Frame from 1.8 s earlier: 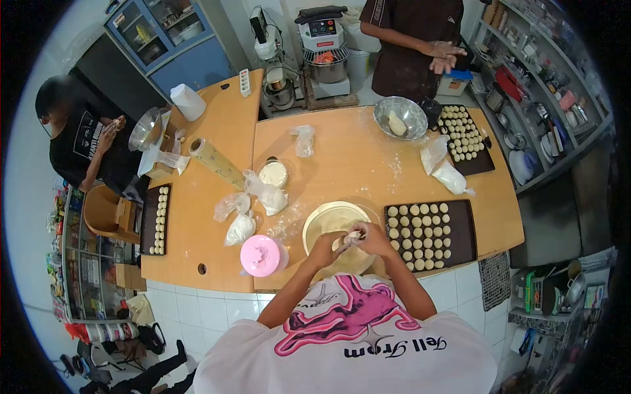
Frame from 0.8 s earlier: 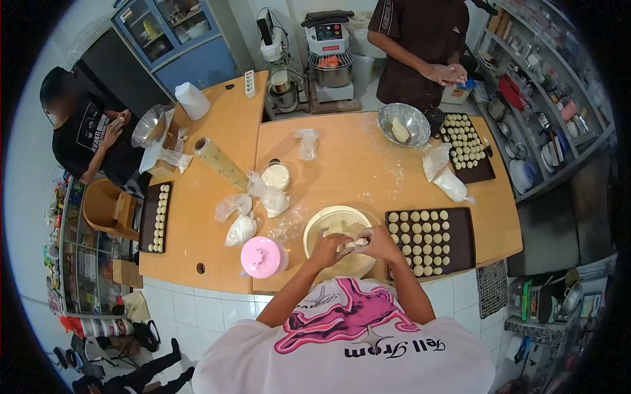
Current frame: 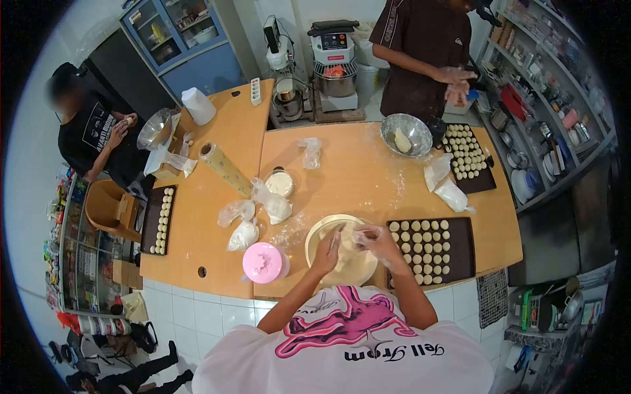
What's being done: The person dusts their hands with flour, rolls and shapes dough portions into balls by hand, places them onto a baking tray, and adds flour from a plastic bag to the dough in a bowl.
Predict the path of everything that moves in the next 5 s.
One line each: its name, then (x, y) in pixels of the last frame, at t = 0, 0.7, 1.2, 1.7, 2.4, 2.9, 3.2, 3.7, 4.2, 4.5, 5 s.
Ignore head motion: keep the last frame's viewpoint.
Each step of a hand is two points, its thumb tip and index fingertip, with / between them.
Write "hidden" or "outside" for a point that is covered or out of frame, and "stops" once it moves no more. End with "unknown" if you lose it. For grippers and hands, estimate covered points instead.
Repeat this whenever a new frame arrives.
left hand: (340, 235)/(342, 226) (315, 213)/(339, 200) (332, 226)/(357, 213) (337, 229)/(370, 224) (320, 216)/(353, 206) (332, 227)/(361, 219) (322, 224)/(354, 215) (330, 230)/(358, 222) (326, 226)/(357, 219) (330, 230)/(360, 225) (333, 224)/(363, 216)
right hand: (357, 237)/(355, 232) (338, 248)/(332, 224) (328, 263)/(322, 236) (340, 243)/(334, 223) (337, 257)/(321, 239) (325, 274)/(309, 255) (330, 270)/(311, 250) (331, 255)/(323, 236) (335, 251)/(325, 236) (335, 248)/(328, 223) (334, 263)/(326, 240)

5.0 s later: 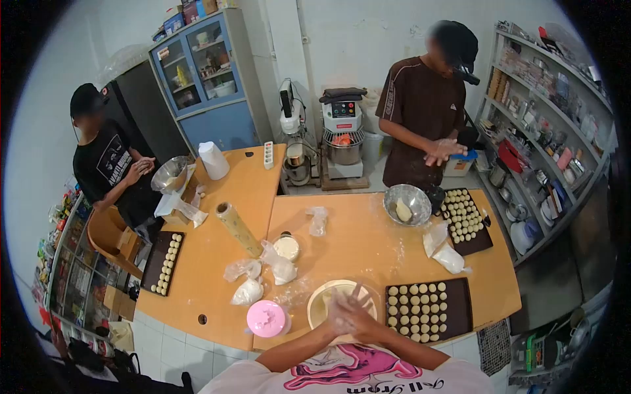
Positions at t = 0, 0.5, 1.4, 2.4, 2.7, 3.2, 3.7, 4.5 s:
left hand: (336, 288)/(364, 281) (347, 297)/(368, 293) (342, 296)/(369, 292) (326, 286)/(357, 282) (327, 289)/(360, 286) (334, 290)/(363, 289) (330, 287)/(362, 281) (329, 286)/(360, 281)
right hand: (336, 322)/(329, 302) (337, 312)/(331, 294) (327, 325)/(319, 307) (334, 310)/(327, 291) (341, 308)/(334, 289) (336, 313)/(333, 292) (334, 310)/(326, 292) (345, 305)/(340, 290)

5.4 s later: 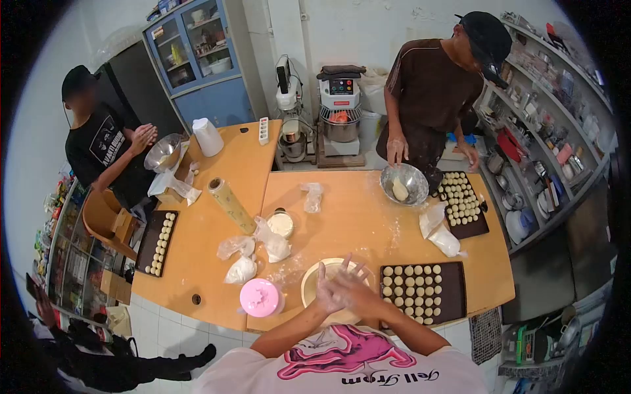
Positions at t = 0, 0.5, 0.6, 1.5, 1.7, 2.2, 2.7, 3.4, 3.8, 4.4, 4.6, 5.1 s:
left hand: (322, 264)/(357, 259) (325, 269)/(357, 267) (318, 265)/(351, 261) (323, 271)/(358, 262) (327, 276)/(357, 270) (321, 263)/(355, 257) (321, 265)/(355, 261) (322, 264)/(353, 261) (320, 263)/(351, 257) (319, 262)/(351, 255) (318, 257)/(348, 247) (333, 267)/(363, 262)
right hand: (334, 297)/(323, 282) (323, 310)/(310, 294) (331, 300)/(322, 282) (325, 307)/(314, 291) (332, 292)/(326, 276) (333, 297)/(323, 281) (330, 296)/(321, 278) (329, 301)/(317, 283) (339, 288)/(331, 269) (343, 285)/(336, 270) (329, 299)/(316, 281) (333, 285)/(327, 265)

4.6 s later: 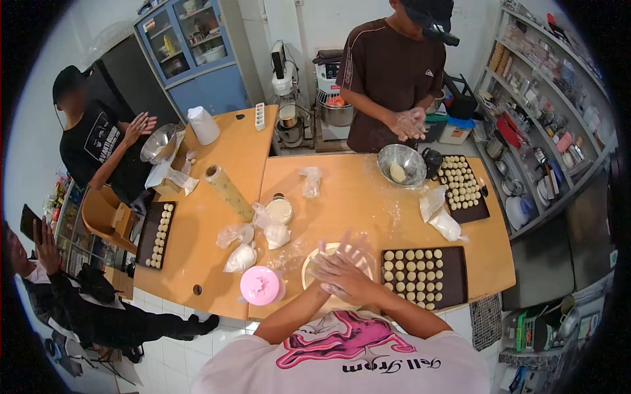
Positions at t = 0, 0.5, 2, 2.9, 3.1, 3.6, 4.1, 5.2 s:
left hand: (318, 243)/(348, 231) (333, 252)/(364, 247) (330, 257)/(359, 253) (328, 253)/(361, 251) (326, 252)/(360, 250) (329, 257)/(360, 250) (325, 253)/(361, 246) (309, 246)/(341, 235)
right hand: (330, 286)/(316, 267) (334, 271)/(327, 250) (341, 282)/(332, 268) (332, 280)/(324, 263) (330, 294)/(313, 280) (334, 274)/(330, 254) (329, 293)/(312, 273) (334, 280)/(326, 259)

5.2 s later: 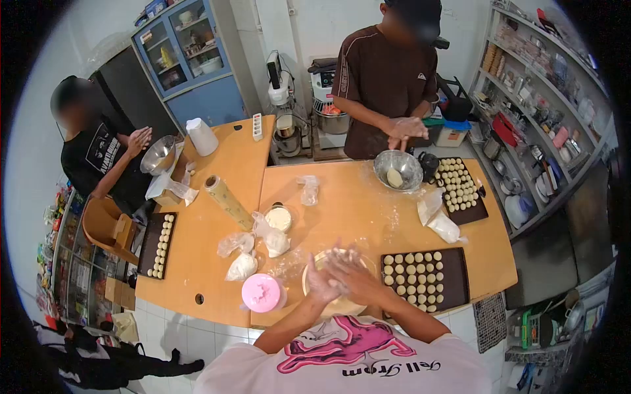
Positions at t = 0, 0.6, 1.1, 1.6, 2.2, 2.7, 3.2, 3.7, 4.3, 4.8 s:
left hand: (308, 252)/(339, 240) (324, 258)/(352, 252) (320, 266)/(343, 255) (328, 261)/(359, 260) (316, 254)/(348, 246) (333, 262)/(366, 259) (317, 262)/(349, 256) (308, 260)/(337, 248) (312, 257)/(343, 246) (318, 259)/(347, 247)
right hand: (333, 285)/(324, 264) (340, 289)/(330, 272) (326, 299)/(314, 281) (334, 280)/(328, 259) (338, 284)/(328, 267) (329, 291)/(317, 275) (338, 283)/(328, 265) (328, 299)/(318, 279) (338, 281)/(334, 262) (325, 299)/(308, 279)

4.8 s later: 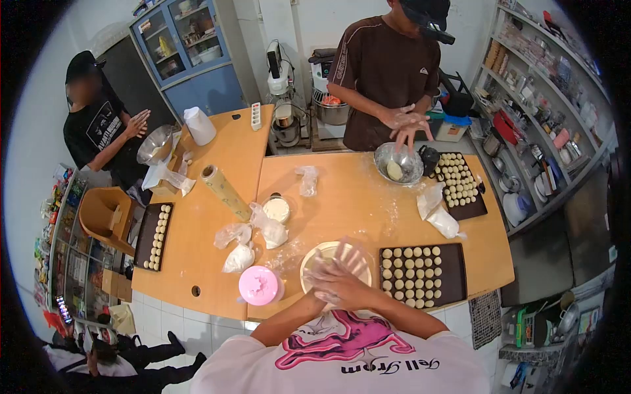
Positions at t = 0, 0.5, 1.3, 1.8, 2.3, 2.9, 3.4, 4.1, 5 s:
left hand: (318, 252)/(347, 240) (318, 254)/(348, 238) (318, 249)/(347, 239) (320, 251)/(347, 235) (320, 252)/(345, 242) (320, 253)/(350, 239) (314, 249)/(343, 235) (305, 245)/(333, 229) (327, 251)/(351, 254)
right hand: (324, 293)/(307, 272) (323, 278)/(314, 260) (335, 267)/(329, 248) (322, 290)/(307, 276) (331, 272)/(319, 255) (322, 284)/(309, 266) (332, 279)/(319, 262) (334, 285)/(320, 268) (344, 274)/(343, 257)

